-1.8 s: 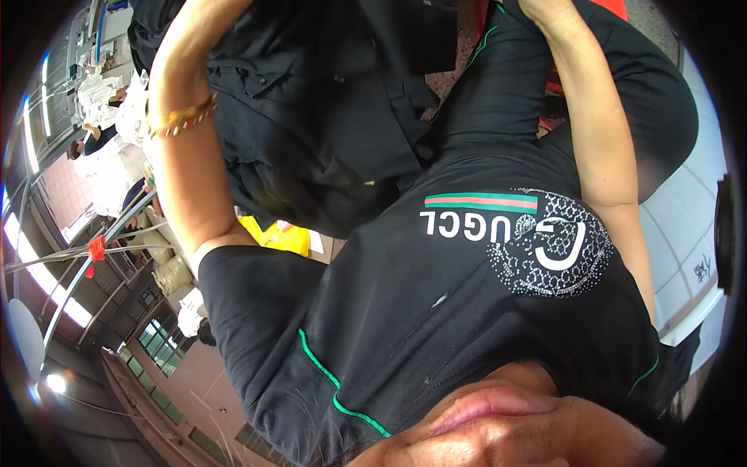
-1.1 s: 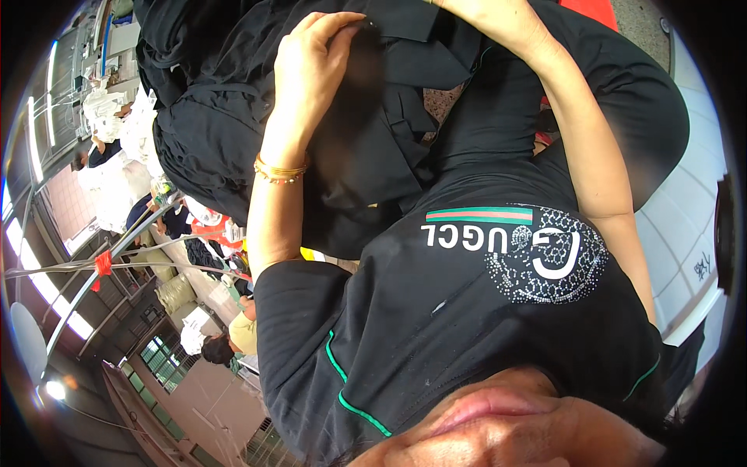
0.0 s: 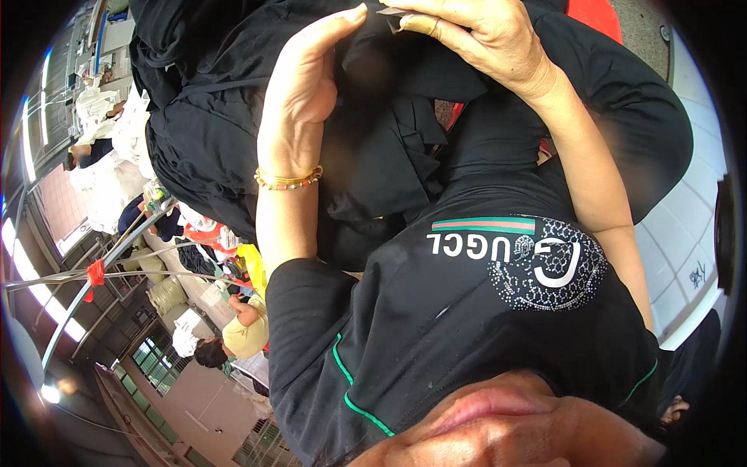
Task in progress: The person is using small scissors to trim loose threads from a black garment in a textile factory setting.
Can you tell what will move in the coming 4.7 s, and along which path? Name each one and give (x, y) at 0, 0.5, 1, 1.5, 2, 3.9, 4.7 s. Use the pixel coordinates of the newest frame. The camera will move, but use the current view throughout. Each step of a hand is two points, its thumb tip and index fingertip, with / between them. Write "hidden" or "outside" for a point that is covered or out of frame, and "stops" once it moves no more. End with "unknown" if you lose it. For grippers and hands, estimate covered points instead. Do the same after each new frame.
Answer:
small thread scissors: (409, 11) (399, 20) (391, 28) (376, 29) hidden hidden hidden
black garment: (362, 64) (354, 63) (342, 80) (343, 83) (329, 62) (222, 32) hidden
black garment: hidden hidden hidden hidden hidden (334, 142) (350, 129)
left hand: (328, 20)/(337, 12) (328, 43)/(336, 27) (329, 43)/(344, 28) (326, 44)/(336, 30) (290, 55)/(293, 39) unknown
right hand: (400, 24)/outside (424, 1)/(430, 5) (381, 41)/(362, 9) (371, 40)/(358, 18) outside outside (425, 10)/outside

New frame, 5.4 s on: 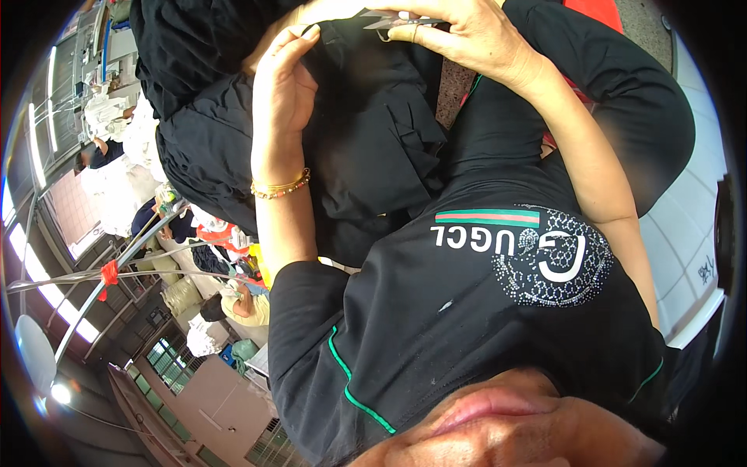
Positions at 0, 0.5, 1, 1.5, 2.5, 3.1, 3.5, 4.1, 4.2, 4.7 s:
small thread scissors: (403, 20) (395, 23) (393, 17) outside (373, 5) outside outside (331, 27) (327, 29) (358, 28)
black garment: (356, 111) (350, 104) (349, 100) (348, 90) (339, 91) (338, 92) (330, 85) (312, 103) (312, 104) (328, 111)
left hand: (304, 35)/(314, 24) (319, 35)/(329, 27) (322, 32)/(334, 23) (330, 36)/(338, 23) (325, 32)/(340, 26) (326, 30)/(339, 22) (313, 45)/(315, 34) (301, 46)/(313, 29) (302, 46)/(314, 30) (331, 53)/(322, 32)
right hand: (390, 34)/outside (388, 40)/(363, 9) (378, 32)/(363, 4) outside (371, 22)/outside (343, 33)/(333, 11) outside (335, 39)/(306, 18) (331, 39)/(304, 20) (338, 55)/(336, 23)

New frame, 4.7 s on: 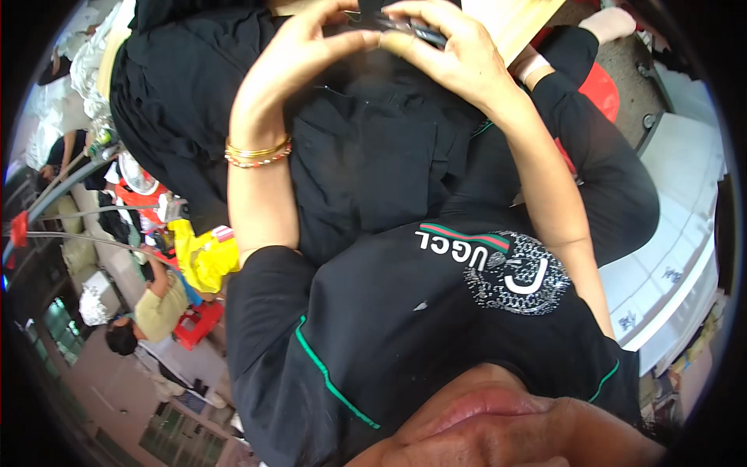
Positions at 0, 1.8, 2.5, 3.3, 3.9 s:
small thread scissors: (414, 30) (396, 120) (540, 55) (499, 32) (493, 30)
black garment: hidden (305, 161) (419, 108) (445, 87) (446, 91)
left hand: (360, 37)/(359, 12) (334, 53)/(344, 46) (442, 6)/(455, 2) outside outside
right hand: (383, 46)/(392, 13) (404, 130)/(411, 119) (549, 79)/(546, 77) (482, 42)/(493, 5) (483, 40)/(486, 9)

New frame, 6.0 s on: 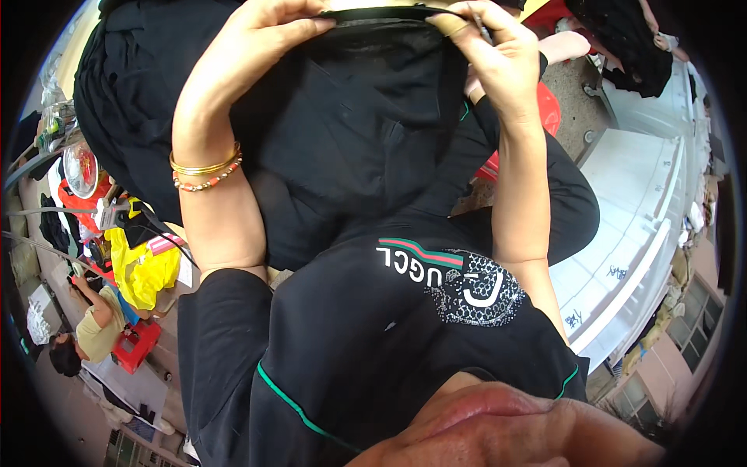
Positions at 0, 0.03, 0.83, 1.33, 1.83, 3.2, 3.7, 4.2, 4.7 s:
small thread scissors: (481, 26) (485, 24) (460, 10) (431, 13) (356, 25) hidden (446, 80) (397, 153) (345, 235)
black garment: (350, 123) (351, 121) (348, 120) (337, 121) (329, 123) hidden hidden hidden hidden
black garment: hidden hidden hidden hidden hidden (243, 145) (243, 145) (338, 121) (295, 132)
left hand: (313, 27)/(327, 16) (304, 24)/(318, 14) (299, 43)/(313, 24) (277, 32)/(295, 23) (285, 28)/(314, 27) unknown
right hand: (426, 24)/(434, 21) (438, 17)/(446, 17) (426, 8)/(431, 9) (404, 17)/(417, 13) (350, 43)/(345, 4) (552, 46)/(553, 27) (413, 90)/(422, 62) (545, 158)/(544, 150) (345, 264)/(324, 252)

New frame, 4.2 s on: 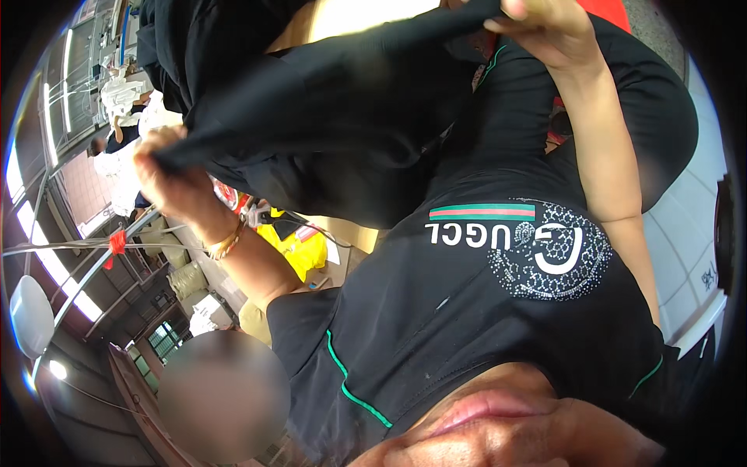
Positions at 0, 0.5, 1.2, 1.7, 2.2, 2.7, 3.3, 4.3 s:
small thread scissors: (418, 96) (408, 186) (451, 41) (417, 75) (484, 43) outside (434, 29) outside
black garment: (333, 99) (351, 117) (390, 126) (381, 135) (392, 112) (416, 69) (405, 100) (379, 89)
left hand: (139, 164)/(165, 155) (301, 111)/(290, 112) (372, 75)/(373, 74) (361, 70)/(371, 63) (359, 24)/(361, 13) (369, 32)/(383, 15) (383, 34)/(394, 21) (327, 60)/(340, 49)
right hand: (473, 10)/(485, 4) (409, 212)/(397, 206) (440, 68)/(407, 30) (419, 89)/(393, 57) (456, 70)/(459, 46) outside (431, 40)/(411, 7) outside

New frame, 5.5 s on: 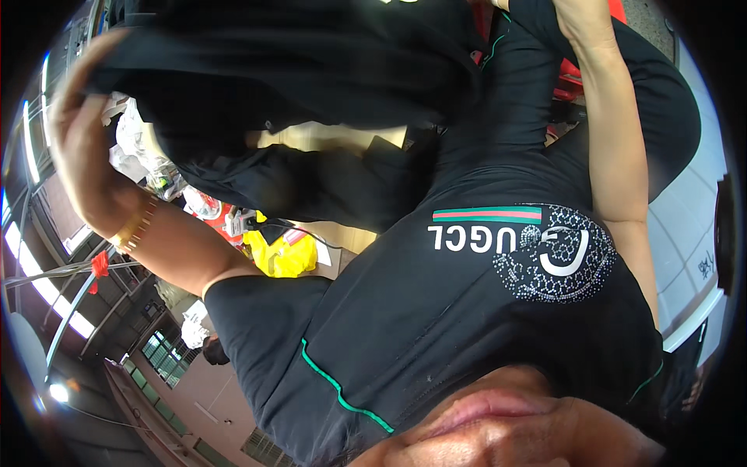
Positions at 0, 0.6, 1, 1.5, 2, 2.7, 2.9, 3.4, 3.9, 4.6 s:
small thread scissors: hidden hidden hidden (453, 17) (437, 67) (409, 151) (435, 40) (438, 15) (424, 9) outside
black garment: (303, 64) (338, 72) (382, 74) (371, 86) (321, 158) (354, 122) (373, 116) (388, 93) (391, 98) (365, 98)

